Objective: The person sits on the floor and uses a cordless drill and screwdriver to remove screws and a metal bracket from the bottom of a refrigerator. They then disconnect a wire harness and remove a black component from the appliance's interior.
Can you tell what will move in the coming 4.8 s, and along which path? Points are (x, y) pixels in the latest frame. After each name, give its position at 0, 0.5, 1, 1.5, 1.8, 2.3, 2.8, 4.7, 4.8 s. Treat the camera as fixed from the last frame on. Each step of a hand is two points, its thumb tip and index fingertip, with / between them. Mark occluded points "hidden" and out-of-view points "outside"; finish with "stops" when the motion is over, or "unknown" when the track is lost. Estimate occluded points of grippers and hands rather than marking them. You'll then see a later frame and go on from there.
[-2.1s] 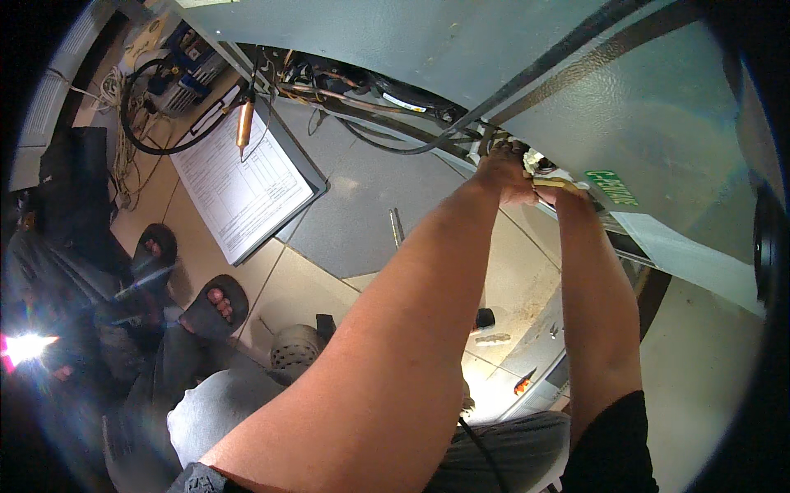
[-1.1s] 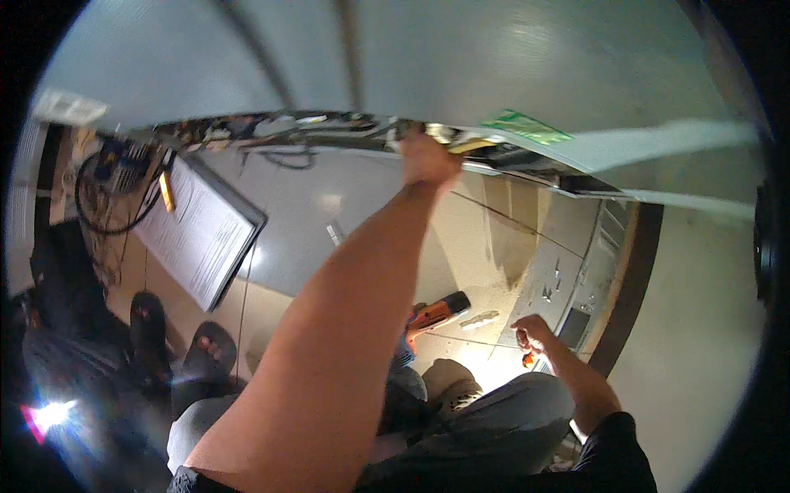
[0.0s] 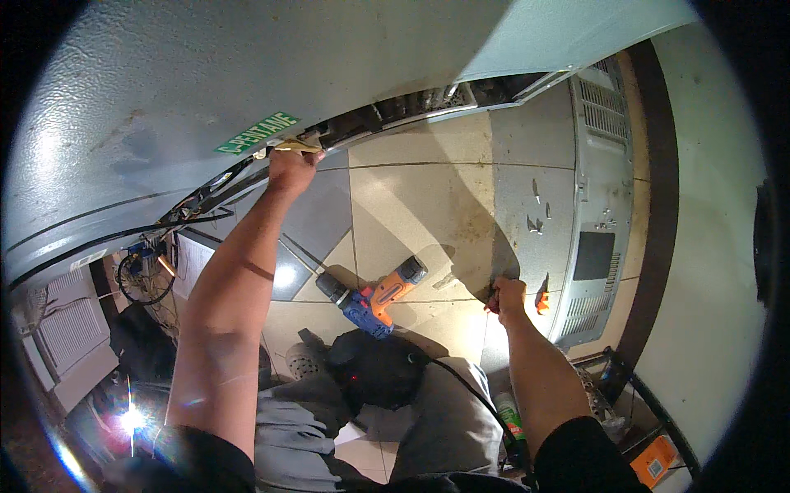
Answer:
bent black refrigerant tube with rubber dampers: hidden hidden hidden hidden hidden (339, 139) (345, 141) (311, 127) (310, 127)
left hand: (321, 155)/(312, 145) (318, 158)/(307, 155) (317, 156)/(301, 148) (327, 148)/(319, 136) (326, 145)/(327, 138) (329, 146)/(325, 143) (319, 152)/(315, 148) (231, 154)/(227, 148) (231, 156)/(224, 151)
right hand: (495, 280)/(495, 289) (491, 287)/(495, 299) (489, 284)/(495, 299) (349, 147)/(342, 128) (369, 132)/(363, 128) (363, 137)/(354, 127) (380, 157)/(368, 136) (371, 143)/(385, 113) (371, 143)/(387, 114)

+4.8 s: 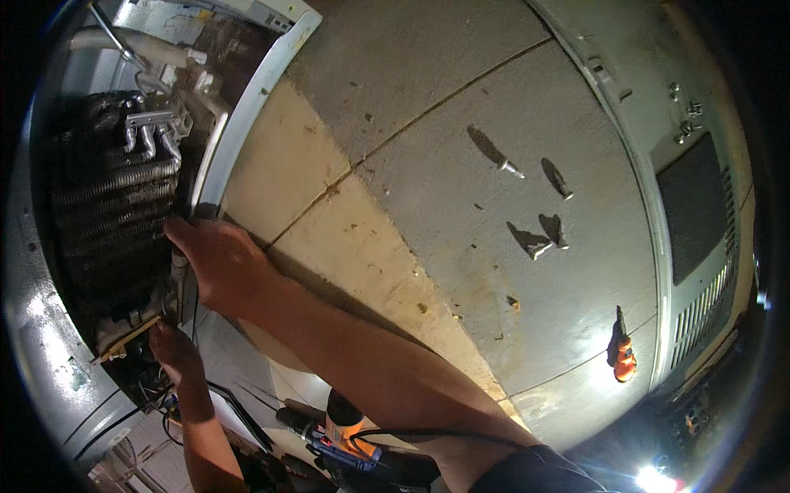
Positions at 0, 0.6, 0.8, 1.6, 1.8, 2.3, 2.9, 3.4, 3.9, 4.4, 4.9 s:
bent black refrigerant tube with rubber dampers: (180, 265) (186, 272) (189, 274) (239, 274) (218, 269) (223, 278) (234, 297) (198, 299) (184, 304) (169, 315) (197, 302)
left hand: (163, 318)/(162, 311) (166, 319)/(161, 303) (171, 321)/(163, 302) (184, 329)/(172, 312) (188, 326)/(177, 311) (192, 326)/(181, 312) (192, 334)/(179, 314) (214, 361)/(201, 341) (222, 231)/(207, 183) (209, 224)/(218, 186) (232, 224)/(244, 212)
right hand: (194, 268)/(174, 228) (200, 259)/(183, 220) (193, 267)/(177, 229) (201, 259)/(195, 236) (208, 163)/(220, 179) (213, 183)/(220, 217) (232, 202)/(239, 241) (237, 212)/(239, 247) (240, 217)/(225, 233) (231, 210)/(225, 242) (243, 148)/(239, 132)

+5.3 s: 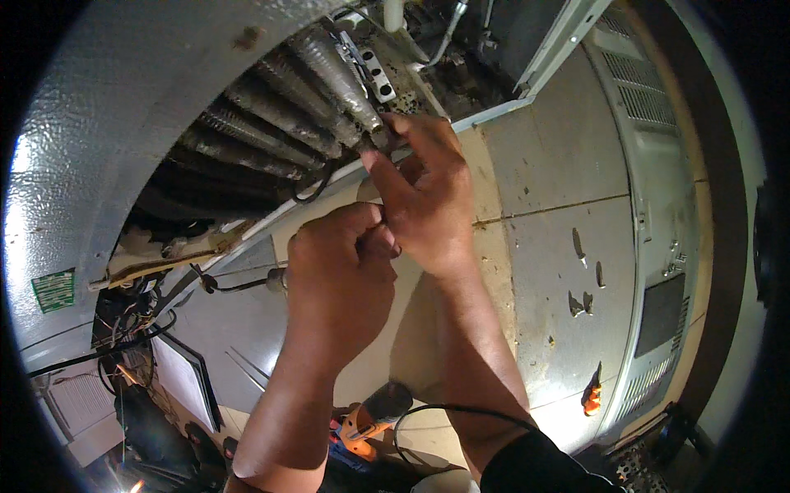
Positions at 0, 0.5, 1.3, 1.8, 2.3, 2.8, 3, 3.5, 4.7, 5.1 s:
small red and black tube cutter: hidden hidden (400, 214) (404, 220) (433, 226) (400, 220) (399, 221) (398, 223) hidden hidden
left hand: (375, 231)/(386, 235) (373, 238)/(389, 235) (375, 245)/(383, 219) (376, 260)/(382, 238) (373, 256)/(382, 232) (375, 260)/(382, 234) (374, 259)/(381, 234) (372, 251)/(374, 225) (356, 269)/(319, 245) (365, 252)/(343, 241)
right hand: (383, 160)/(391, 126) (381, 158)/(392, 130) (393, 152)/(379, 173) (386, 167)/(378, 195) (417, 170)/(410, 190) (383, 169)/(380, 193) (388, 169)/(391, 189) (388, 159)/(379, 187) (361, 154)/(351, 176) (372, 160)/(363, 167)

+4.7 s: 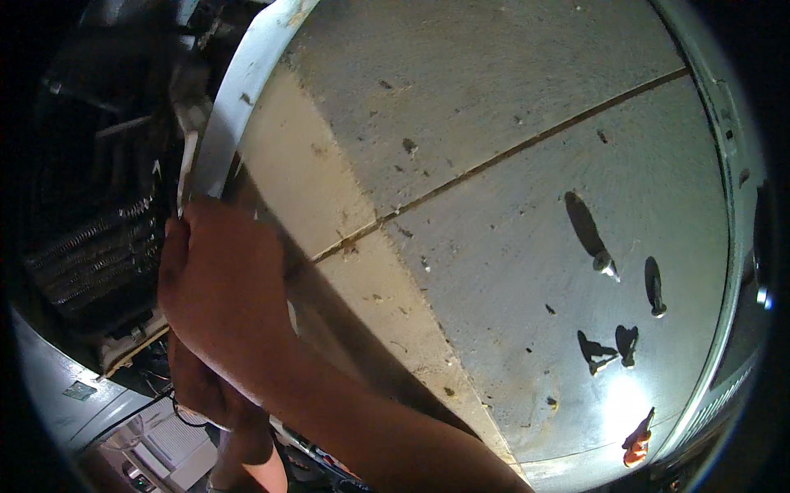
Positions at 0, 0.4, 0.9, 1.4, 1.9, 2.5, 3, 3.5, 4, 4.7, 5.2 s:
bent black refrigerant tube with rubber dampers: hidden hidden (184, 334) (232, 262) (233, 236) (209, 253) (195, 297) (184, 276) (189, 264) (200, 305) (200, 322)
left hand: (219, 341)/(206, 311) (230, 316)/(214, 307) (245, 320)/(210, 285) (242, 346)/(199, 312) (239, 337)/(196, 297) (236, 306)/(199, 272) (208, 310)/(180, 296) (189, 288)/(172, 286) (192, 275)/(172, 287) (210, 317)/(194, 316) (215, 335)/(198, 323)
right hand: (177, 220)/(189, 241) (183, 222)/(189, 228) (176, 218)/(179, 203) (220, 192)/(210, 158) (229, 146)/(214, 114) (201, 152)/(211, 115) (190, 266)/(175, 189) (191, 229)/(185, 151) (198, 214)/(190, 174) (211, 249)/(205, 159) (223, 276)/(210, 193)

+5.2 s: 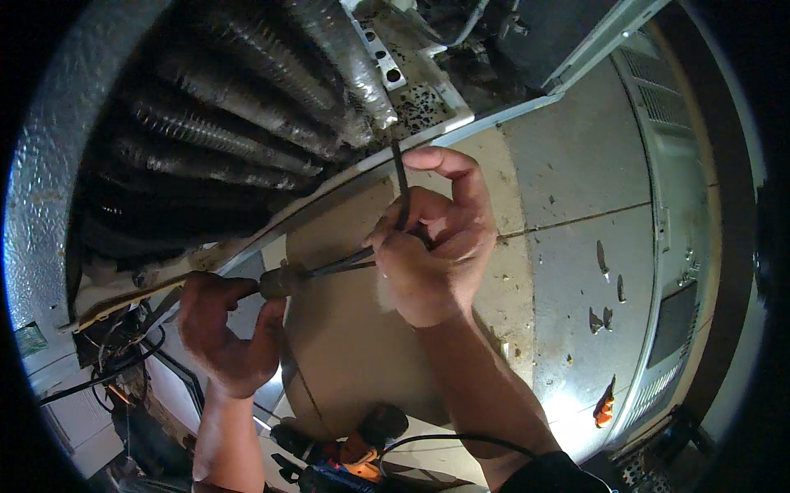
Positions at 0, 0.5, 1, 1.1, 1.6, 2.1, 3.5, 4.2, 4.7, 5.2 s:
bent black refrigerant tube with rubber dampers: (289, 280) (325, 268) (339, 266) (339, 266) (342, 265) (339, 247) (303, 213) (307, 198) (331, 192) (328, 186)
left hand: (278, 302)/(248, 284) (347, 290)/(296, 191) (350, 310)/(333, 188) (350, 306)/(346, 189) (372, 309)/(340, 272) (336, 266)/(325, 254) (220, 282)/(224, 256) (237, 283)/(233, 240) (275, 247)/(276, 229) (280, 230)/(274, 213)
right hand: (381, 233)/(413, 157) (376, 232)/(384, 196) (367, 244)/(362, 218) (368, 242)/(364, 215) (367, 221)/(394, 116) (379, 209)/(400, 116) (363, 181)/(411, 165) (369, 173)/(421, 161) (378, 166)/(416, 127) (364, 169)/(404, 110)

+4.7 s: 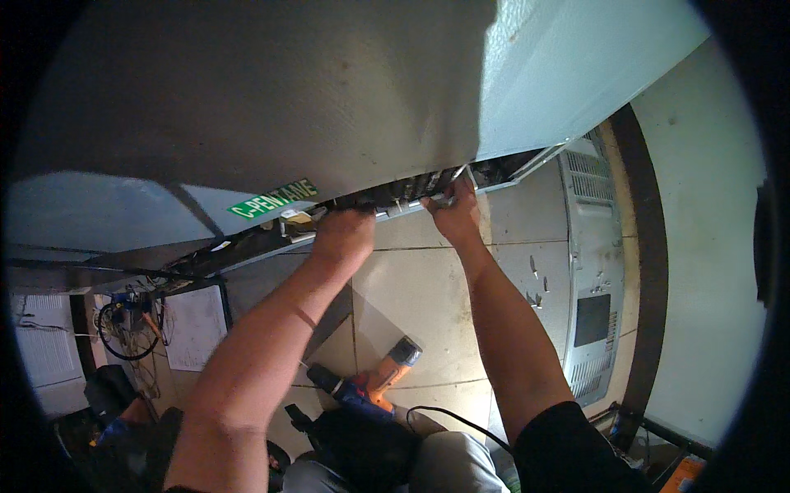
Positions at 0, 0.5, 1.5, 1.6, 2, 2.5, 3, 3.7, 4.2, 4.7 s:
bent black refrigerant tube with rubber dampers: (397, 208) (397, 204) (402, 203) (402, 203) (394, 198) (363, 212) (365, 212) (365, 212) (355, 211) (368, 211)
left hand: (360, 230)/(361, 221) (366, 221)/(365, 211) (371, 227)/(372, 225) (371, 225)/(371, 224) (351, 278)/(347, 246) (319, 235)/(316, 228) (317, 223)/(317, 213) (321, 220)/(312, 210) (303, 228)/(290, 217) (304, 230)/(293, 227)
right hand: (422, 201)/(445, 185) (415, 201)/(440, 175) (421, 198)/(460, 169) (424, 201)/(458, 171) (458, 215)/(454, 184) (390, 263)/(362, 219) (377, 267)/(362, 214) (379, 260)/(370, 220) (462, 212)/(442, 186) (472, 212)/(447, 195)

